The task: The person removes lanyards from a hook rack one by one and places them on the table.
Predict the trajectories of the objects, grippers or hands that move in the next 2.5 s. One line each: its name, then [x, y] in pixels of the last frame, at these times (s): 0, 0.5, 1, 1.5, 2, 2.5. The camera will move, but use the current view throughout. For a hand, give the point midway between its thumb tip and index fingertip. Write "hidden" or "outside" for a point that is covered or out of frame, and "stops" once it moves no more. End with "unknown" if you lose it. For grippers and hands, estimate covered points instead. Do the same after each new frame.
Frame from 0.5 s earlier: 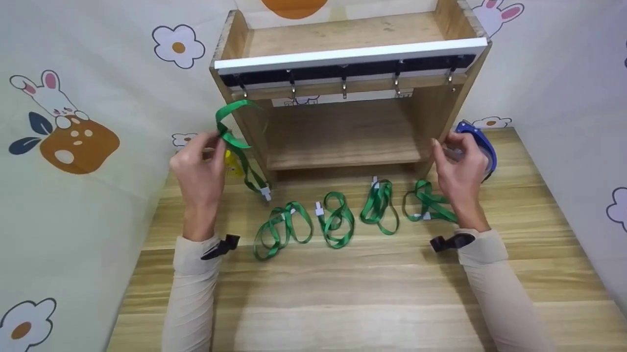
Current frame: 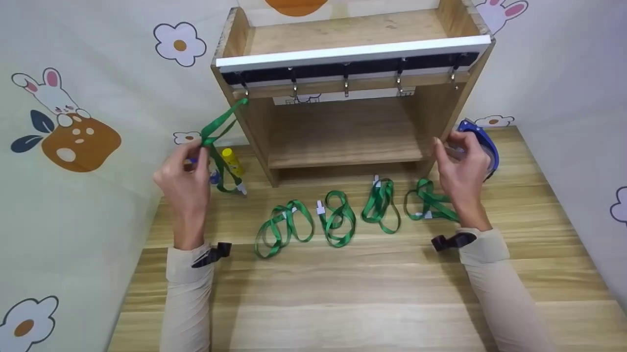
green lanyard with white clip: [218, 149] [244, 157] [228, 171] [232, 184] [235, 193] [255, 205]
left hand: [199, 144] [211, 132] [212, 145] [204, 159] [219, 172] [249, 191]

